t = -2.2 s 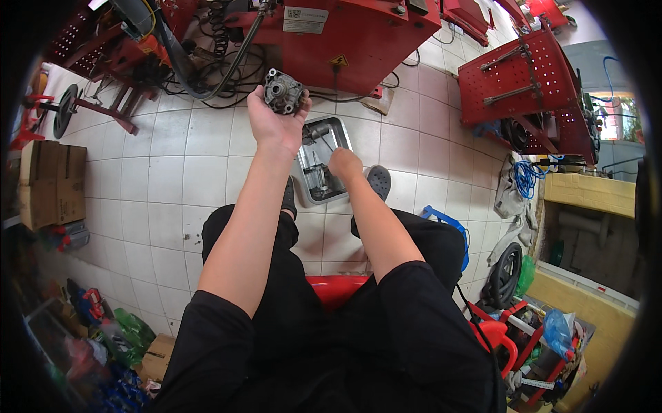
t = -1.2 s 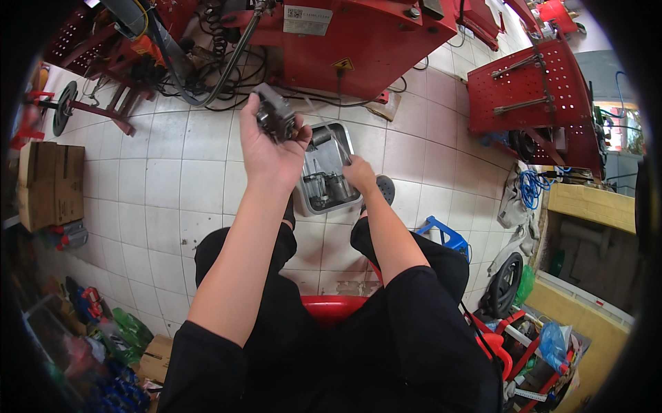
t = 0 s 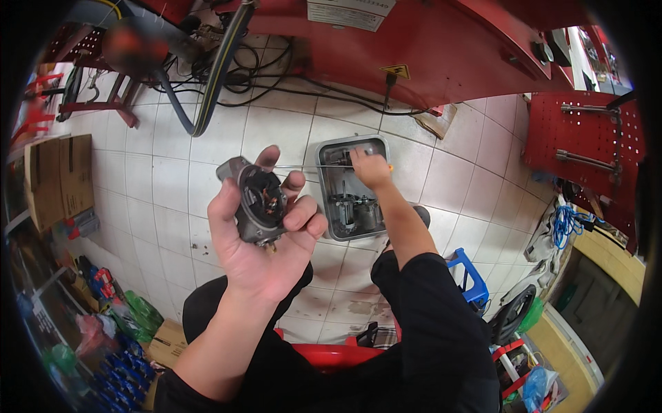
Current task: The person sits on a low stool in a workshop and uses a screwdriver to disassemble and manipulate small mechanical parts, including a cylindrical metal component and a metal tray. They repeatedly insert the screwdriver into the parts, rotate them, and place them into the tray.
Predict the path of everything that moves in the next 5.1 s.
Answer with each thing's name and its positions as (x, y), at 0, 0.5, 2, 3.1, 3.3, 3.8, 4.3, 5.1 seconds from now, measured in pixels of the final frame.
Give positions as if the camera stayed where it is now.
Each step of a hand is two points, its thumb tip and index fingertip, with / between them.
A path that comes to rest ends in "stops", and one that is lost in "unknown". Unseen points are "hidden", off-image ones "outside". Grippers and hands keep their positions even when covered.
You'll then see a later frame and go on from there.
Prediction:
grey metal motor end cap: (257, 199) (244, 237) (343, 227) (357, 246) (365, 252) (373, 251) (403, 268) (398, 270)
cylindrical metal motor body: (343, 158) (408, 227) (380, 402) (393, 376) (398, 380) (401, 388) (415, 389) (415, 388)
long screwdriver with yellow handle: (336, 166) (387, 165) (404, 260) (377, 241) (383, 230) (370, 241) (444, 225) (453, 223)
left hand: (213, 181)/(268, 148) (199, 215)/(255, 187) (330, 211)/(358, 210) (350, 233)/(361, 223) (355, 240)/(369, 226) (363, 246)/(373, 225) (374, 279)/(384, 237) (382, 288)/(392, 253)
right hand: (357, 164)/(355, 153) (406, 227)/(416, 205) (370, 320)/(364, 293) (369, 310)/(382, 282) (366, 310)/(390, 270) (370, 306)/(405, 274) (385, 305)/(404, 273) (387, 302)/(390, 272)

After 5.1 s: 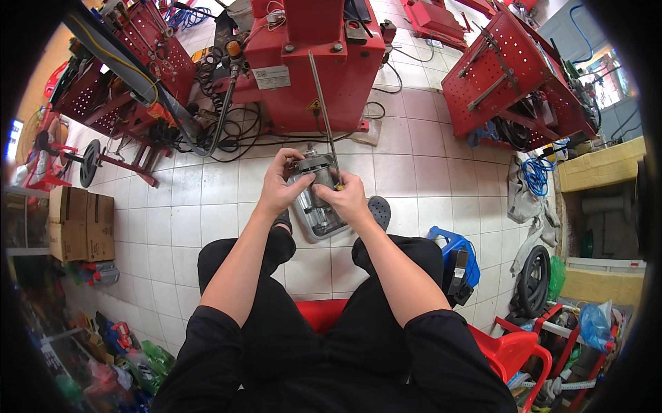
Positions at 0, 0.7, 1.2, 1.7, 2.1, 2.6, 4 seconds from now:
long screwdriver with yellow handle: (328, 129) (330, 142) (343, 148) (342, 149) (344, 149) (346, 149) (338, 144)
left hand: (310, 177)/(305, 152) (310, 175)/(303, 159) (330, 210)/(308, 150) (335, 209)/(309, 150) (333, 208)/(308, 152) (338, 210)/(312, 155) (292, 160)/(295, 152)
right hand: (317, 186)/(320, 180) (319, 183)/(315, 184) (335, 171)/(317, 175) (337, 169)/(318, 174) (337, 169)/(318, 175) (340, 170)/(320, 175) (328, 163)/(325, 166)

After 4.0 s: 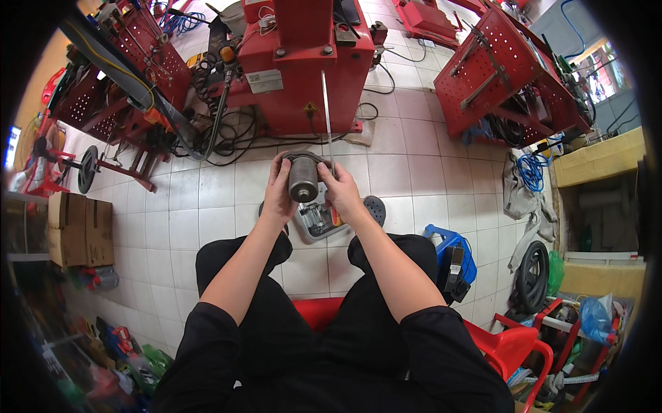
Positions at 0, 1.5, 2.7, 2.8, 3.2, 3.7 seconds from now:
long screwdriver with yellow handle: (330, 145) (324, 137) (318, 139) (319, 138) (326, 136) (328, 136)
right hand: (321, 163)/(318, 166) (318, 170)/(319, 167) (321, 171)/(322, 174) (322, 170)/(323, 174) (325, 167)/(327, 178) (323, 168)/(321, 173)

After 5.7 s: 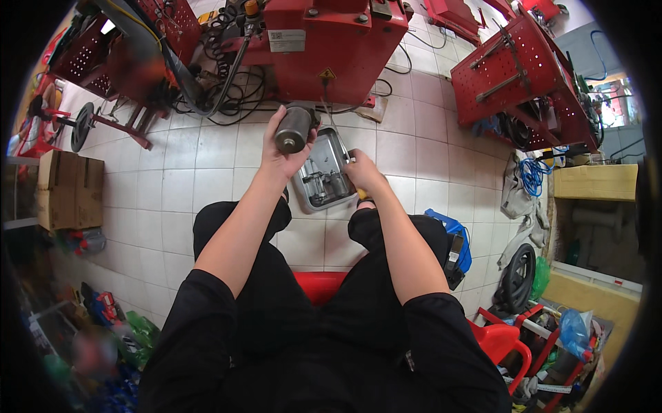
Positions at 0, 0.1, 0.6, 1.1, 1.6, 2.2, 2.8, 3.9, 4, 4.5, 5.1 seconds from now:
grey metal motor end cap: (301, 112) (298, 110) (276, 99) (277, 96) (272, 100) (269, 101) (281, 98) (252, 99) (260, 102) (260, 107) (260, 107)
cylindrical metal motor body: (294, 131) (291, 130) (272, 115) (277, 115) (283, 118) (282, 115) (292, 120) (265, 114) (269, 118) stops
long screwdriver with yellow handle: (345, 155) (344, 155) (346, 179) (346, 180) (339, 176) (355, 154) (337, 164) (337, 169) stops
left hand: (279, 107)/(299, 111) (279, 106)/(299, 109) (256, 100)/(283, 92) (256, 99)/(280, 96) (269, 100)/(283, 97) (265, 99)/(282, 94) (284, 102)/(305, 99) (248, 98)/(265, 95) (253, 100)/(268, 99) stops
right hand: (346, 162)/(349, 156) (347, 170)/(349, 166) (357, 192)/(359, 189) (352, 196)/(355, 188) (350, 189)/(351, 186) (367, 192)/(372, 174) (343, 224)/(351, 209) (330, 160)/(334, 166) (334, 172)/(338, 173) stops

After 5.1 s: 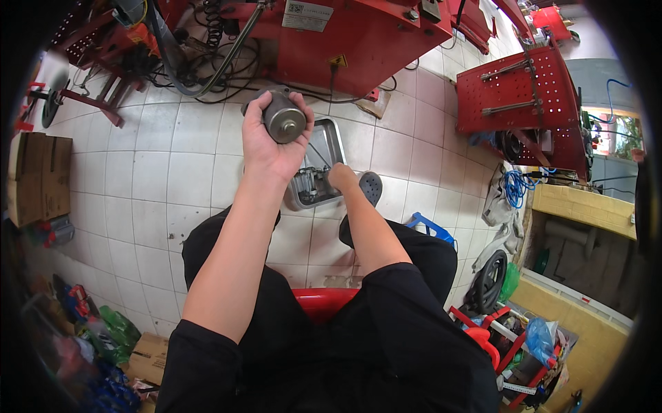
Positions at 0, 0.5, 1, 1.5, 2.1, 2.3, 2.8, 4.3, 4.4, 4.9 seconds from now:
grey metal motor end cap: (272, 101) (274, 101) (291, 101) (282, 97) (285, 102) (275, 100) (285, 100) (285, 96) (279, 93) (264, 88)
cylindrical metal motor body: (283, 119) (288, 116) (307, 122) (298, 118) (296, 125) (288, 121) (296, 126) (294, 127) (289, 124) (272, 115)
long screwdriver with yellow handle: (329, 166) (378, 159) (395, 214) (397, 198) (373, 143) (385, 145) (425, 158) (423, 167) (423, 166) (367, 148)
left hand: (267, 96)/(280, 96) (270, 93)/(283, 94) (290, 98)/(305, 94) (282, 94)/(293, 89) (284, 98)/(297, 97) (275, 101)/(287, 96) (290, 102)/(300, 102) (295, 106)/(287, 93) (286, 101)/(285, 91) (236, 91)/(281, 91)
right hand: (332, 174)/(334, 175) (376, 159)/(375, 162) (401, 224)/(392, 223) (395, 202)/(391, 224) (381, 147)/(373, 145) (382, 143)/(385, 151) (399, 147)/(412, 153) (390, 153)/(405, 162) (392, 152)/(406, 162) (376, 152)/(371, 161)

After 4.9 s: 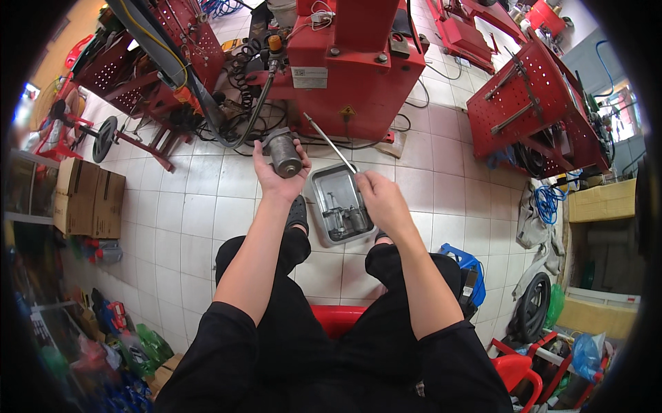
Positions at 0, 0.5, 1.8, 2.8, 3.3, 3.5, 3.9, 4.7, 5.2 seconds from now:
grey metal motor end cap: (277, 138) (275, 138) (281, 137) (289, 138) (294, 140) (296, 140) stops
cylindrical metal motor body: (286, 158) (285, 158) (290, 159) (298, 161) (302, 162) (304, 163) (306, 163) stops
long screwdriver with yellow handle: (355, 173) (343, 191) (337, 203) (339, 209) (341, 210) (342, 214) (341, 215) (345, 212) (345, 217)
left hand: (257, 141)/(291, 140) (251, 143)/(284, 138) (258, 140)/(279, 128) (266, 141)/(287, 128) (270, 141)/(293, 129) (274, 142)/(294, 130) (281, 141)/(299, 130) (305, 149)/(298, 133) (307, 151)/(301, 132)
right hand: (360, 175)/(362, 184) (345, 188)/(347, 197) (331, 198)/(339, 196) (328, 198)/(331, 202) (327, 195)/(330, 200) (330, 192)/(334, 198) (333, 191)/(324, 201) (336, 190)/(336, 193) (332, 189)/(335, 192)

